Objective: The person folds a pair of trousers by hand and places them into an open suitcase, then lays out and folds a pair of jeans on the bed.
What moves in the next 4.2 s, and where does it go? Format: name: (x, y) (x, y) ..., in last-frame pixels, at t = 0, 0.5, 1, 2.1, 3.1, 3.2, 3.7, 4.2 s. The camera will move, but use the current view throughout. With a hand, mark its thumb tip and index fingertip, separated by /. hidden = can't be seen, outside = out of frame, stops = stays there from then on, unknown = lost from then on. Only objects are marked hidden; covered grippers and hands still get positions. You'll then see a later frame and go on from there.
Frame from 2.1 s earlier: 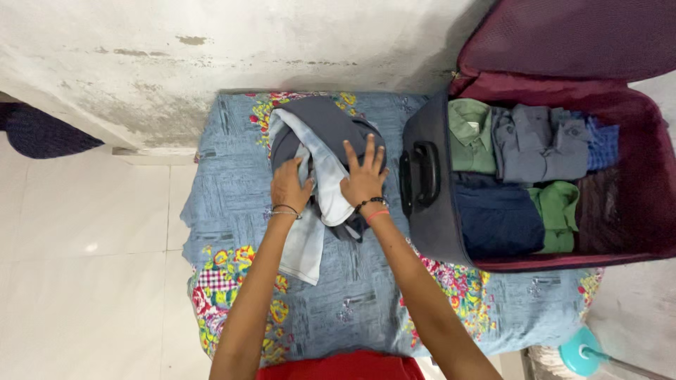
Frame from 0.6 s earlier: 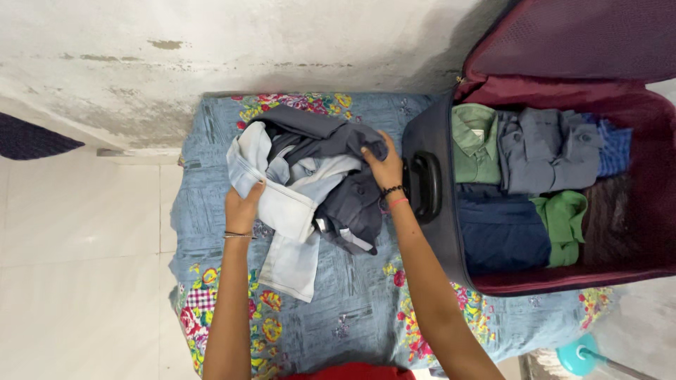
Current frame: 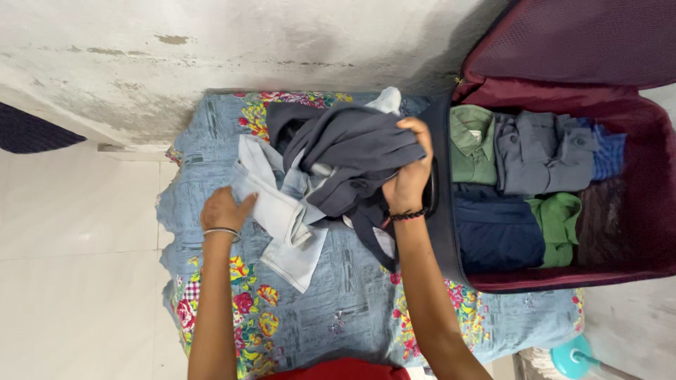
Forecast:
light blue faded jeans: (280, 206) (303, 218) (317, 223) (319, 191) (300, 226) (298, 224) (302, 215) (307, 209)
dark grey trousers: (354, 153) (354, 190) (345, 184) (348, 167) (357, 169) (361, 169) (352, 173) (400, 153)
left hand: (250, 192)/(233, 198) (306, 173)/(292, 150) (300, 186)/(300, 183) (318, 179)/(292, 167) (291, 209)/(259, 175) (289, 204)/(275, 174) (236, 183)/(231, 179) (261, 251)/(253, 237)
right hand: (400, 136)/(402, 125) (362, 257)/(363, 230) (354, 206)/(350, 174) (398, 173)/(397, 156) (303, 208)/(297, 177) (300, 205)/(295, 180) (410, 142)/(413, 124) (463, 97)/(482, 77)

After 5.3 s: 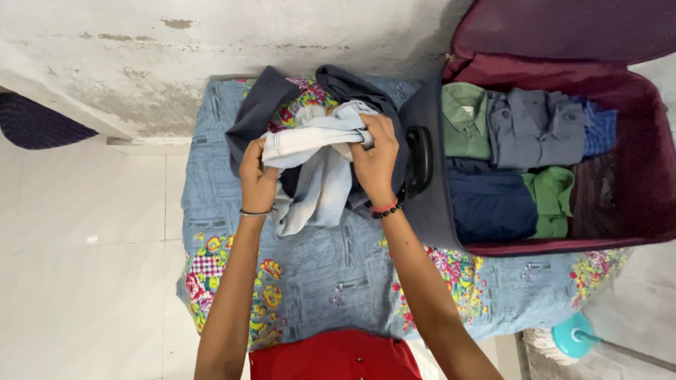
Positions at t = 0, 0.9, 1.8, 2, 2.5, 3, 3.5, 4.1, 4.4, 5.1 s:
light blue faded jeans: (317, 153) (314, 214) (329, 212) (328, 222) (337, 235) (423, 228) (395, 299) (357, 306) (331, 292) (325, 292)
left hand: (276, 157)/(274, 140) (247, 228)/(231, 221) (295, 244)/(293, 219) (277, 246)/(277, 233) (290, 291)/(280, 278) (418, 289)/(416, 269) (299, 318)/(304, 306) (272, 359)/(266, 358) (223, 326)/(223, 325) (286, 297)/(272, 289)
right hand: (348, 135)/(356, 117) (317, 233)/(319, 221) (318, 264)/(310, 248) (345, 235)/(364, 210) (381, 228)/(391, 209) (480, 297)/(513, 275) (387, 369)/(378, 336) outside/(353, 357) (350, 319)/(341, 307) (319, 241)/(309, 226)

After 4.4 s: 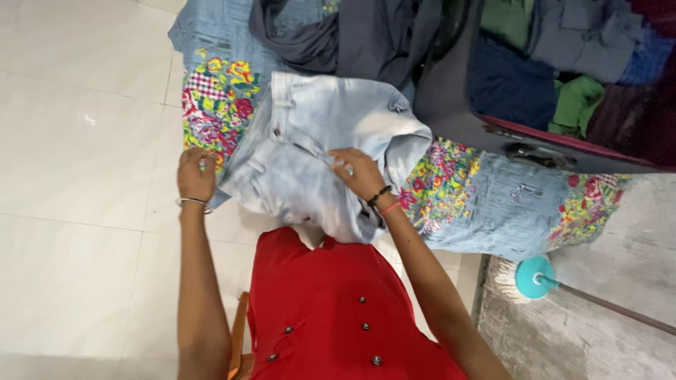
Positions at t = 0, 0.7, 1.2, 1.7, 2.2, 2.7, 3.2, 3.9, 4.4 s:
light blue faded jeans: (322, 148) (316, 155) (303, 135) (280, 133) (293, 136) (305, 151) (317, 152) (338, 144) (385, 121)
left hand: (211, 158)/(212, 158) (277, 152)/(265, 141) (252, 147)/(239, 147) (254, 133)/(246, 116) (383, 148)/(403, 119) (345, 115)/(350, 105) (353, 117)/(366, 108) (377, 137)/(389, 131) (426, 86)/(406, 81)
right hand: (335, 169)/(329, 156) (320, 103)/(313, 83) (291, 65)/(289, 55) (370, 140)/(385, 120) (415, 164)/(427, 140) (390, 197)/(415, 175) (480, 206)/(485, 204) (453, 221)/(455, 210) (594, 202)/(602, 202)

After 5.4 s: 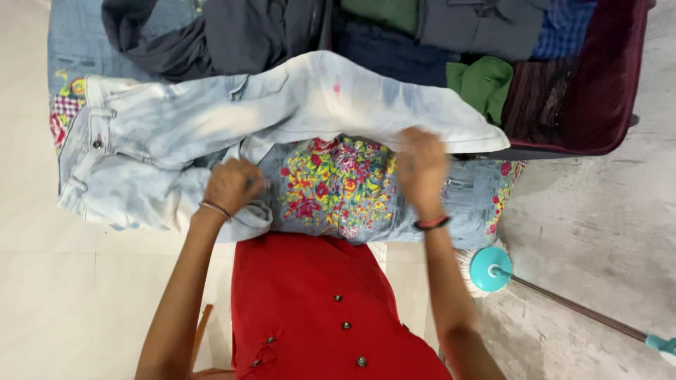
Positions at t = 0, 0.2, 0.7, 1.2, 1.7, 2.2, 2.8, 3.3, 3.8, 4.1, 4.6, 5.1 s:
light blue faded jeans: (232, 137) (223, 138) (177, 154) (186, 160) (211, 170) (247, 159) (243, 162) (242, 162) (237, 157) (218, 155) (239, 150) (218, 158)
left hand: (264, 185)/(255, 179) (260, 231)/(259, 213) (220, 254)/(212, 250) (174, 226)/(156, 230) (301, 241)/(304, 217) (338, 205)/(336, 201) (344, 189)/(341, 187) (333, 195)/(329, 180) (249, 194)/(232, 195) (143, 172)/(140, 169) (97, 174)/(77, 163) (85, 189)/(78, 188)
right hand: (404, 151)/(404, 135) (315, 201)/(311, 192) (261, 207)/(230, 189) (251, 203)/(249, 196) (314, 230)/(317, 221) (422, 239)/(428, 235) (445, 214)/(448, 217) (402, 215)/(414, 202) (362, 225)/(369, 205) (360, 211)/(365, 198) (157, 152)/(148, 137) (124, 96)/(129, 89)

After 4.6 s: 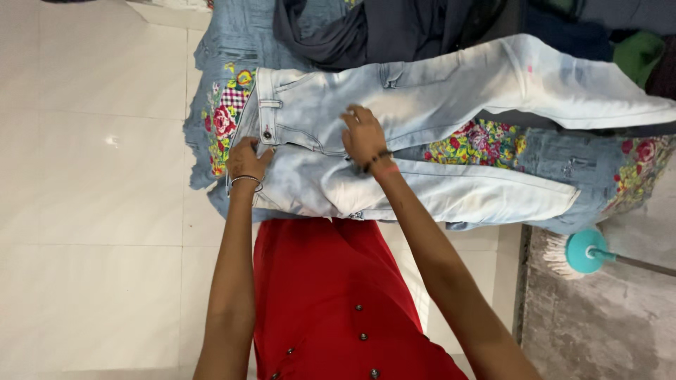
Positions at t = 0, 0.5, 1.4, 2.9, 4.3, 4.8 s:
light blue faded jeans: (401, 132) (390, 139) (388, 137) (386, 129) (388, 170) (389, 171)
left hand: (270, 153)/(250, 142) (266, 165)/(256, 164) (250, 181)/(242, 193) (271, 62)/(274, 47) (250, 177)/(258, 163) (252, 178)/(259, 173)
right hand: (346, 131)/(342, 117) (312, 78)/(313, 72) (359, 193)/(355, 186) (402, 60)/(401, 43) (398, 196)/(392, 191) (385, 201)/(382, 196)

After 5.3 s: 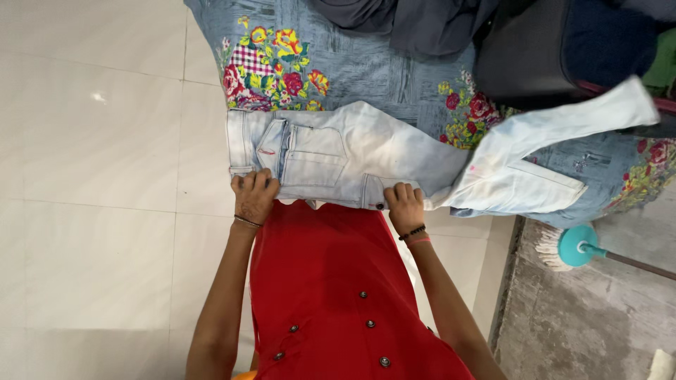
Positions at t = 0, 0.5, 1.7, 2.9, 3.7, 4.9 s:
left hand: (271, 183)/(272, 183) (333, 165)/(338, 149) (495, 199)/(504, 189) (501, 193)/(508, 184) (480, 181)/(484, 154) (301, 124)/(278, 99)
right hand: (394, 198)/(388, 195) (392, 211)/(395, 189) (615, 193)/(616, 182) (566, 188)/(568, 195) (547, 183)/(572, 165) (403, 128)/(407, 116)

